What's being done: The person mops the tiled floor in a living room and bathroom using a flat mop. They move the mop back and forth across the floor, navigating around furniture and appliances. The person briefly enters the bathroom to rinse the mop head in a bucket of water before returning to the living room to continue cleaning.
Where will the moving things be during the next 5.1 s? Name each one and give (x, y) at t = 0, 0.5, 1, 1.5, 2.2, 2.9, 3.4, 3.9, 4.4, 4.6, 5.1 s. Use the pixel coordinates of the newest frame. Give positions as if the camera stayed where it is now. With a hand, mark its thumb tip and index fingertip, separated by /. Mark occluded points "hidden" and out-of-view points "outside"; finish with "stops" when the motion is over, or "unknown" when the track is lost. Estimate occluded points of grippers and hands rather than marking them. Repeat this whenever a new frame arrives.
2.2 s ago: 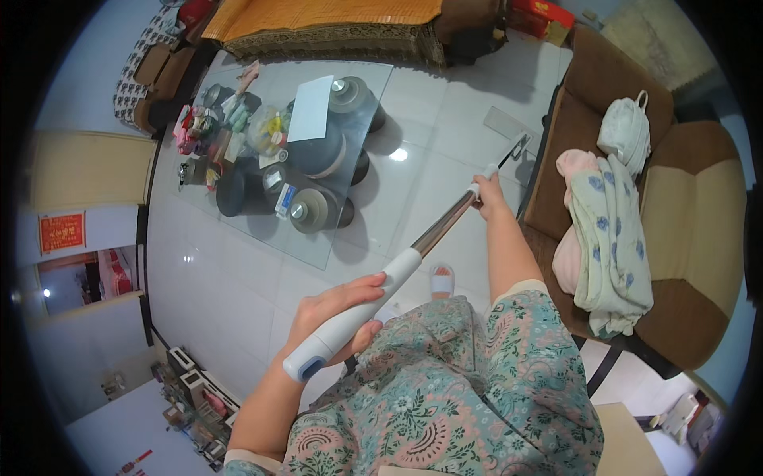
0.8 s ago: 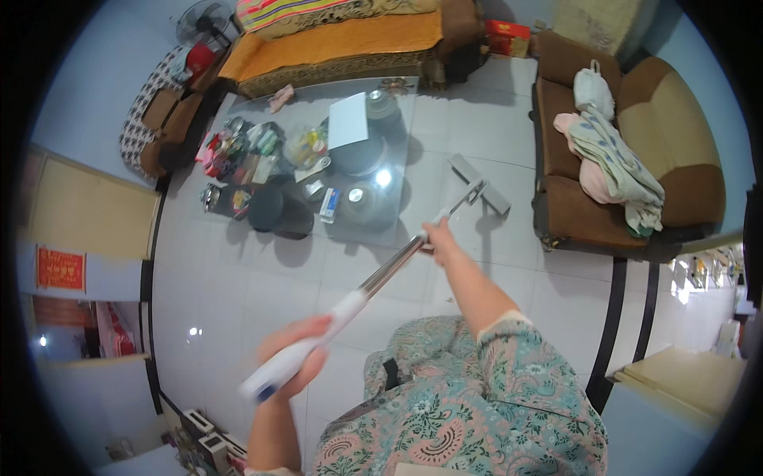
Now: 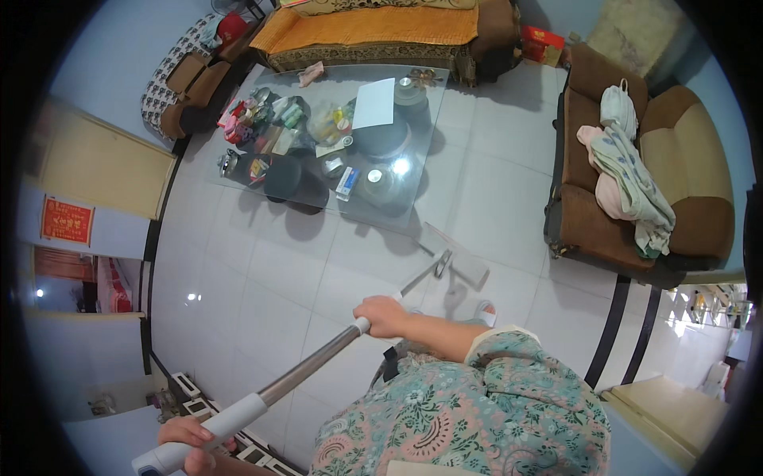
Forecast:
flat mop with steel and white handle: (346, 337) (428, 225) (527, 193) (488, 290) (440, 306) (387, 379) (414, 388) (549, 345) (602, 337) (629, 339) (614, 367)
left hand: (190, 445)/(190, 433) (362, 332)/(357, 311) (523, 253)/(520, 229) (434, 420)/(446, 397) (353, 445)/(351, 424) outside outside/(296, 471) (484, 427)/(485, 413) (582, 400)/(577, 387) (624, 391)/(626, 375) (607, 437)/(622, 421)
right hand: (367, 325)/(362, 319) (424, 226)/(420, 218) (510, 193)/(509, 184) (469, 271)/(475, 261) (442, 272)/(443, 262) (392, 355)/(391, 348) (425, 357)/(420, 351) (541, 328)/(536, 322) (585, 323)/(586, 315) (608, 322)/(610, 316) (588, 343)/(590, 340)

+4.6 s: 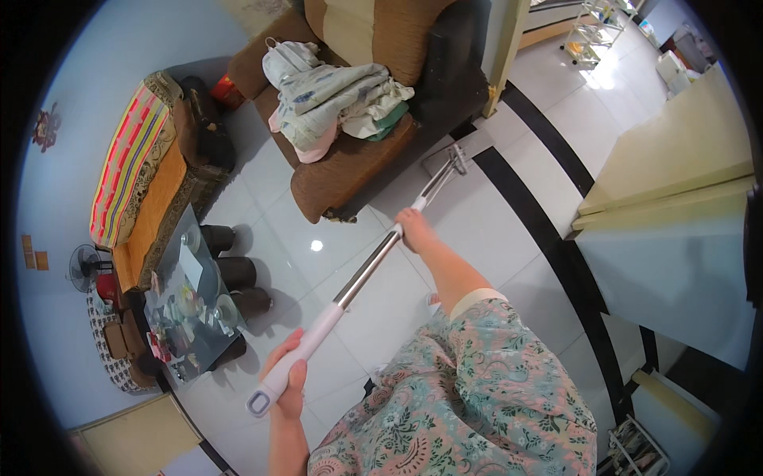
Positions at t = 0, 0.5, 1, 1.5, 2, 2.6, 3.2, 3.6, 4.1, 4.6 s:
flat mop with steel and white handle: (386, 245) (362, 307) (257, 432) (242, 441) (263, 372) (217, 445) (207, 425) (227, 417) (315, 443) (258, 459)
left hand: (300, 364)/(295, 345) (269, 432)/(266, 413) outside outside (222, 444)/(217, 437) outside outside (185, 469)/(185, 461) outside outside
right hand: (405, 229)/(398, 223) (387, 278)/(386, 274) (282, 409)/(279, 406) (266, 416)/(263, 417) (305, 330)/(298, 325) (243, 429)/(241, 429) (228, 400)/(225, 399) (247, 390)/(244, 388) (347, 398)/(346, 395) (286, 429)/(286, 427)

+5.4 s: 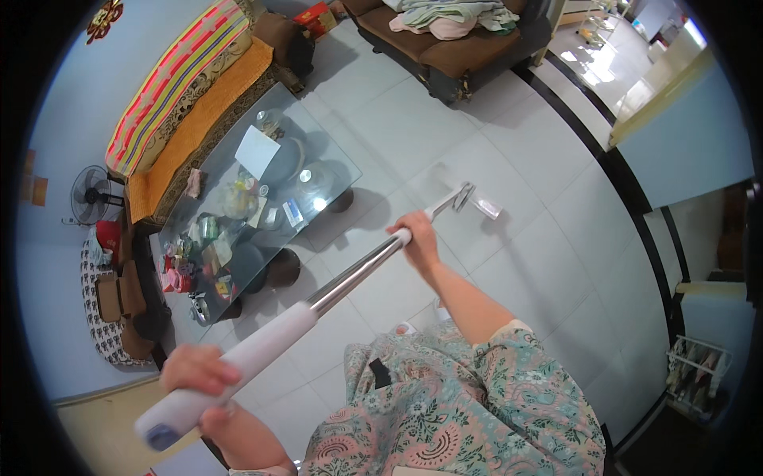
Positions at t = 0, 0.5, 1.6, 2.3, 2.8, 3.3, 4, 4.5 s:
flat mop with steel and white handle: (386, 250) (391, 250) (278, 369) (430, 267) (550, 290) (489, 337) (358, 370) (433, 328)
left hand: (225, 411)/(211, 382) (316, 374)/(308, 358) (222, 471)/(215, 465) (326, 389)/(322, 377) (548, 364)/(544, 345) (493, 350)/(501, 357) (313, 414)/(331, 395) (401, 381)/(413, 362)
right hand: (390, 232)/(399, 229) (413, 236)/(406, 220) (307, 334)/(300, 331) (434, 248)/(428, 242) (537, 266)/(540, 260) (496, 319)/(506, 306) (392, 334)/(394, 333) (442, 292)/(464, 282)

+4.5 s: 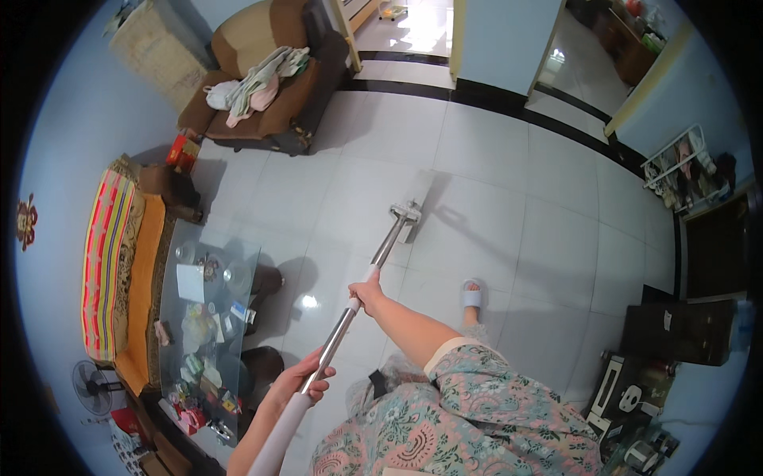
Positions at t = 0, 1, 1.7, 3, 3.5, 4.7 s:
flat mop with steel and white handle: (348, 315) (461, 267) (402, 412) (537, 234) (459, 376) (594, 229)
left hand: (317, 361)/(328, 345) (443, 306)/(450, 275) outside/(367, 472) (531, 253)/(541, 235) (422, 450)/(444, 422) (603, 255)/(608, 235)
right hand: (352, 288)/(370, 271) (459, 268)/(463, 249) (391, 390)/(419, 372) (528, 231)/(544, 224) (450, 355)/(474, 339) (575, 221)/(573, 220)

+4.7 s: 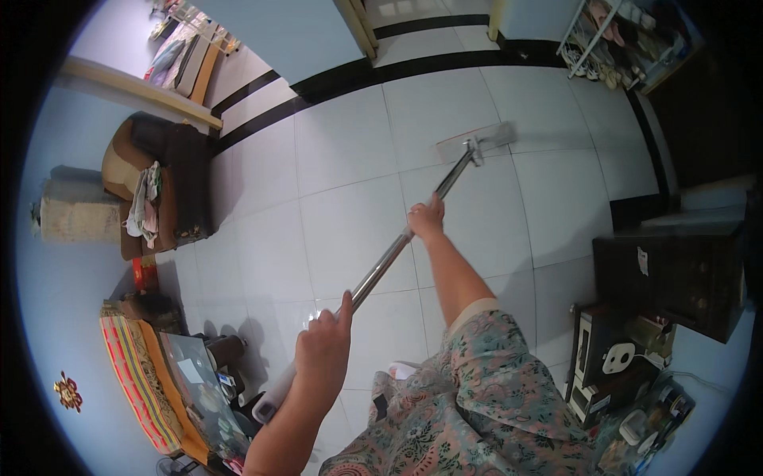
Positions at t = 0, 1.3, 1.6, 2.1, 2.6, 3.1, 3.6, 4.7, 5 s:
flat mop with steel and white handle: (401, 242) (301, 436) (317, 394) (393, 293) (477, 333) (361, 440) (343, 448) (488, 418) (431, 474)
left hand: (332, 335)/(344, 299) outside outside/(292, 456) (311, 407)/(327, 371) (379, 402)/(415, 383) outside/(293, 475) outside outside outside
right hand: (408, 216)/(411, 211) (322, 409)/(317, 408) (329, 376)/(324, 375) (398, 278)/(395, 278) (480, 312)/(483, 307) (364, 422)/(368, 417) (347, 435)/(349, 430) (478, 382)/(484, 380) (431, 439)/(436, 440)

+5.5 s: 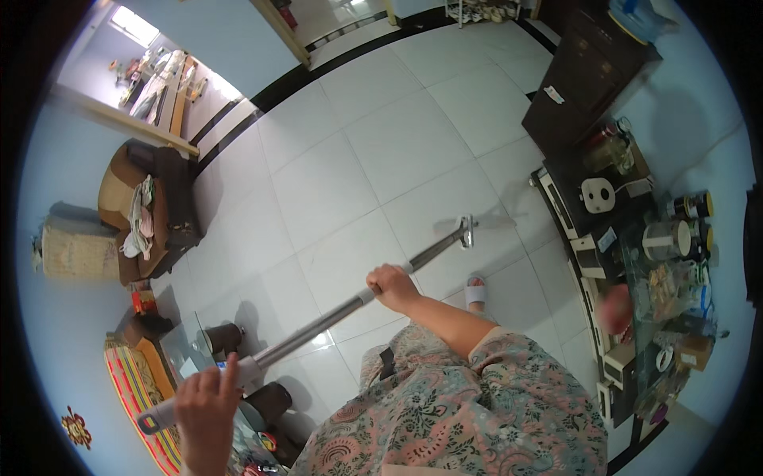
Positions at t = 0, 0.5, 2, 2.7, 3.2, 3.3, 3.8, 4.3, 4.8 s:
flat mop with steel and white handle: (361, 299) (387, 217) (293, 390) (302, 310) (263, 392) (261, 388) (279, 296) (265, 396) (270, 462)
left hand: (234, 389)/(231, 356) (387, 330)/(372, 300) (252, 444)/(259, 446) (251, 349)/(254, 347) (220, 430)/(229, 436) (217, 428)/(225, 433) (238, 334)/(242, 336) (245, 440)/(246, 437) outside
right hand: (377, 286)/(378, 286) (403, 209)/(399, 207) (323, 354)/(319, 355) (341, 280)/(334, 279) (295, 367)/(290, 367) (294, 357)/(288, 358) (310, 273)/(303, 255) (290, 368)/(280, 363) (289, 432)/(284, 434)

